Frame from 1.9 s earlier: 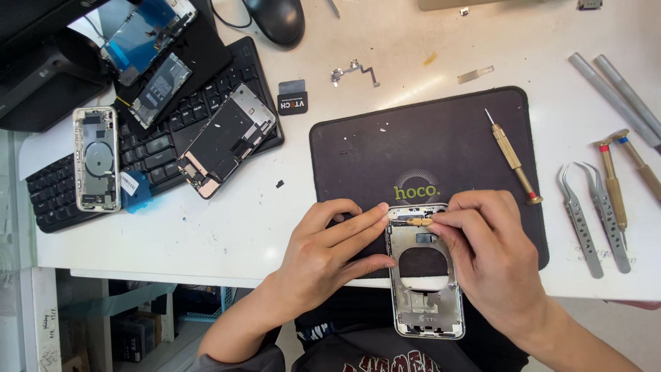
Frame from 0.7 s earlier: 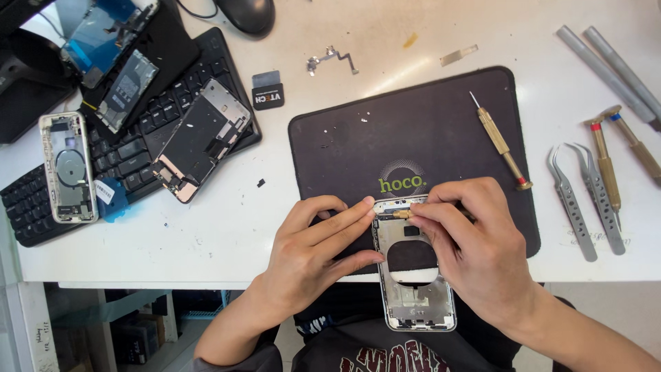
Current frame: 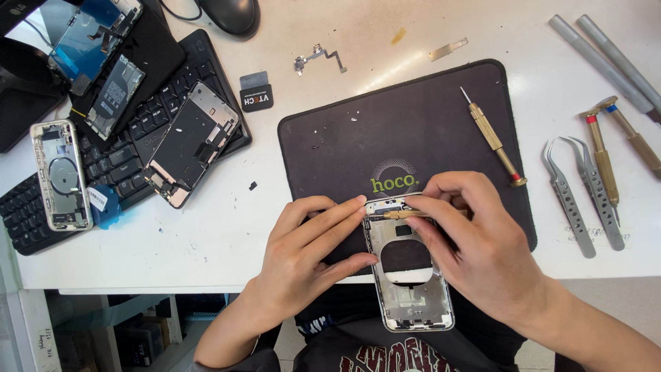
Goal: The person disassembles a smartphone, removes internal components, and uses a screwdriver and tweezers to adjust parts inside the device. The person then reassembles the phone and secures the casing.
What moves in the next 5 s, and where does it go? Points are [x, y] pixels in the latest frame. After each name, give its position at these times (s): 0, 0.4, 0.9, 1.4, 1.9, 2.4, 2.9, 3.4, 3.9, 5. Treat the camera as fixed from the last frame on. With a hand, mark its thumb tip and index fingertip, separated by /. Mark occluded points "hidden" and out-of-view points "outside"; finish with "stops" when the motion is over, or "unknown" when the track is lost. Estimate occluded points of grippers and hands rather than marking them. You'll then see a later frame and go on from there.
silver phone housing with round cutout: [408, 263] [401, 264] [405, 276] [417, 286] [456, 214] [453, 208] [448, 205] stops
gold screwdriver with black band: [423, 214] [441, 219] [494, 259] [541, 310] [499, 260] [394, 232] [392, 223] [387, 224] [368, 217] [378, 210]
left hand: [371, 263]/[361, 210] [381, 264]/[339, 197] [388, 245]/[361, 206] [388, 225]/[382, 213] [373, 234]/[367, 212] [369, 221]/[362, 203] stops
right hand: [410, 225]/[413, 201] [450, 230]/[451, 207] [530, 249]/[524, 239] [594, 258]/[561, 278] [485, 261]/[561, 177] [387, 230]/[382, 206] [383, 223]/[379, 197] [375, 223]/[370, 195] [365, 217]/[347, 186] [371, 211]/[362, 170]

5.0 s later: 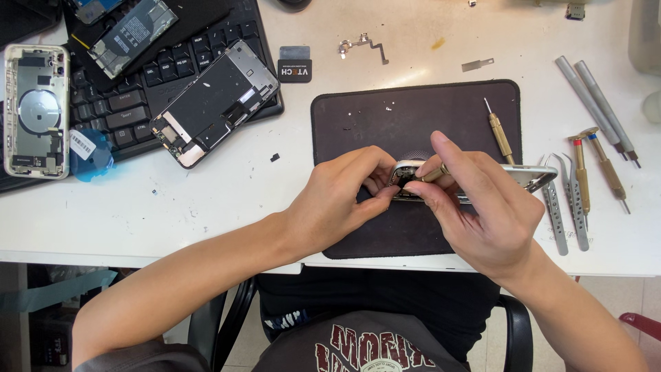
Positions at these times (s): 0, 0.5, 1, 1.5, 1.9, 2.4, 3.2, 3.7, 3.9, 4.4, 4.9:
gold screwdriver with black band: [430, 176] [430, 176] [420, 179] [420, 177] [421, 175] [421, 173] [417, 175] [416, 176] [414, 179] [419, 178] [420, 181]
right hand: [410, 181]/[436, 132] [409, 184]/[436, 135] [401, 187]/[421, 142] [403, 181]/[419, 138] [408, 178]/[410, 139] [413, 177]/[417, 133] [404, 177]/[408, 136] [402, 178]/[409, 135] [411, 184]/[411, 137] [409, 180]/[416, 134] [416, 184]/[421, 137]

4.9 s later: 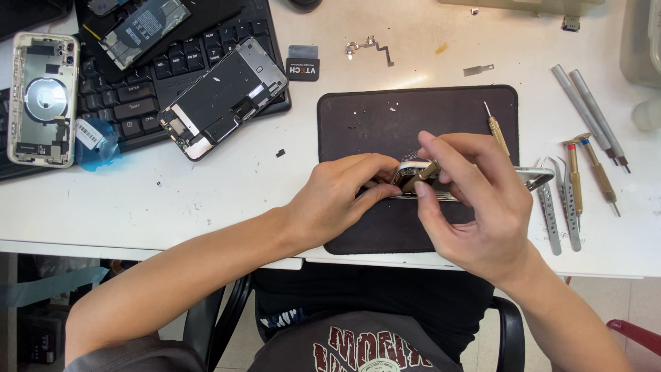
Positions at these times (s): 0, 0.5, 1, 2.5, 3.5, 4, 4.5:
silver phone housing with round cutout: [473, 182] [467, 180] [470, 180] [460, 203] [449, 206] [449, 206] [448, 198]
gold screwdriver with black band: [422, 177] [451, 191] [438, 185] [485, 176] [450, 160] [473, 168] [438, 195]
left hand: [394, 192]/[400, 173] [394, 192]/[399, 170] [395, 193]/[398, 173] [393, 214]/[402, 170] [363, 176]/[362, 168] [368, 215]/[371, 156] [378, 236]/[410, 163]
right hand: [418, 180]/[426, 134] [427, 193]/[465, 153] [420, 189]/[450, 150] [484, 175]/[539, 127] [442, 164]/[482, 112] [474, 162]/[507, 118] [437, 196]/[454, 147]

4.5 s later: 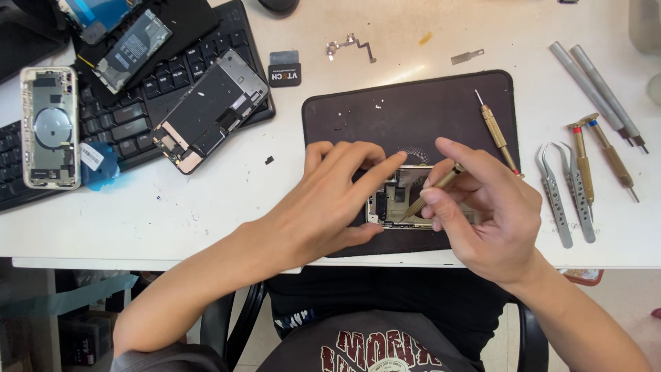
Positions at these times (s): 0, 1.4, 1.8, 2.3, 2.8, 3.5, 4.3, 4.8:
silver phone housing with round cutout: [438, 197] [431, 181] [430, 167] [443, 194] [449, 204] [442, 195] [438, 192] [434, 190]
gold screwdriver with black band: [431, 192] [579, 256] [485, 278] hidden hidden [409, 268] stops
left hand: [374, 234]/[401, 160] [376, 216]/[375, 170] [374, 213]/[376, 152] [369, 208]/[378, 166] [363, 225]/[376, 192] [376, 212]/[381, 174] stops
right hand: [431, 192]/[445, 141] [601, 246]/[598, 230] [481, 284]/[477, 244] [427, 258]/[405, 240] [429, 262]/[406, 245] [417, 256]/[402, 235] [425, 255]/[402, 229] [422, 249]/[399, 227]

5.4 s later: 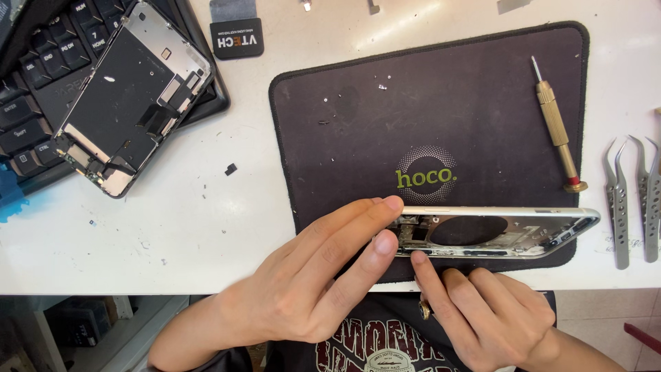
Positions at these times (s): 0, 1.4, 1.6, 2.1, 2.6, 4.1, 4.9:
silver phone housing with round cutout: [478, 231] [473, 228] [474, 230] [474, 231] [477, 234] [476, 246] [479, 258]
gold screwdriver with black band: [427, 309] [422, 305] [427, 311] [432, 313] [439, 304] [414, 292] [613, 285]
left hand: [379, 258]/[392, 223] [377, 265]/[394, 231] [377, 264]/[391, 231] [379, 262]/[389, 233] [377, 261]/[392, 237] [377, 264]/[374, 244] [383, 264]/[389, 245]
right hand: [441, 277]/[419, 253] [420, 270]/[417, 246] [425, 268]/[419, 246] [431, 269]/[424, 247] [425, 267]/[431, 248] [433, 263]/[431, 247] [603, 250]/[618, 240]

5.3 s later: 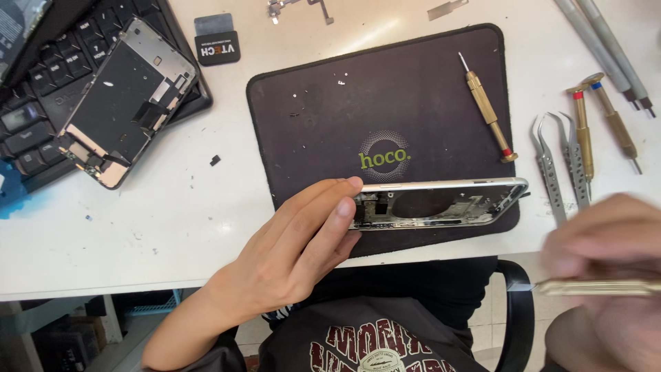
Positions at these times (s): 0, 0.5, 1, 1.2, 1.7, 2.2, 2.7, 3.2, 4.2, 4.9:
silver phone housing with round cutout: [427, 205] [422, 197] [419, 189] [418, 183] [416, 172] [418, 177] [417, 180] [434, 186] [450, 197] [449, 206]
gold screwdriver with black band: [594, 288] [433, 208] [456, 225] [490, 223] [455, 250] [439, 237] [437, 235] [484, 244] outside outside
curved steel tweezers: [548, 174] [548, 174] [548, 174] [548, 174] [548, 174] [548, 174] [548, 174] [548, 174] [586, 170] [597, 210]
left hand: [354, 227]/[349, 193] [352, 225]/[345, 187] [347, 221]/[345, 183] [348, 217]/[342, 169] [349, 214]/[335, 156] [347, 217]/[342, 162] [345, 217]/[342, 165] [365, 218]/[354, 166] [376, 230]/[377, 194] [375, 239]/[376, 198]
right hand: [625, 262]/[559, 233] [410, 229]/[451, 151] [440, 243]/[444, 213] [460, 234]/[469, 211] [443, 260]/[457, 228] [424, 245]/[470, 221] [426, 241]/[469, 216] [483, 235]/[544, 203] [563, 160]/[590, 135] [607, 215]/[613, 194]

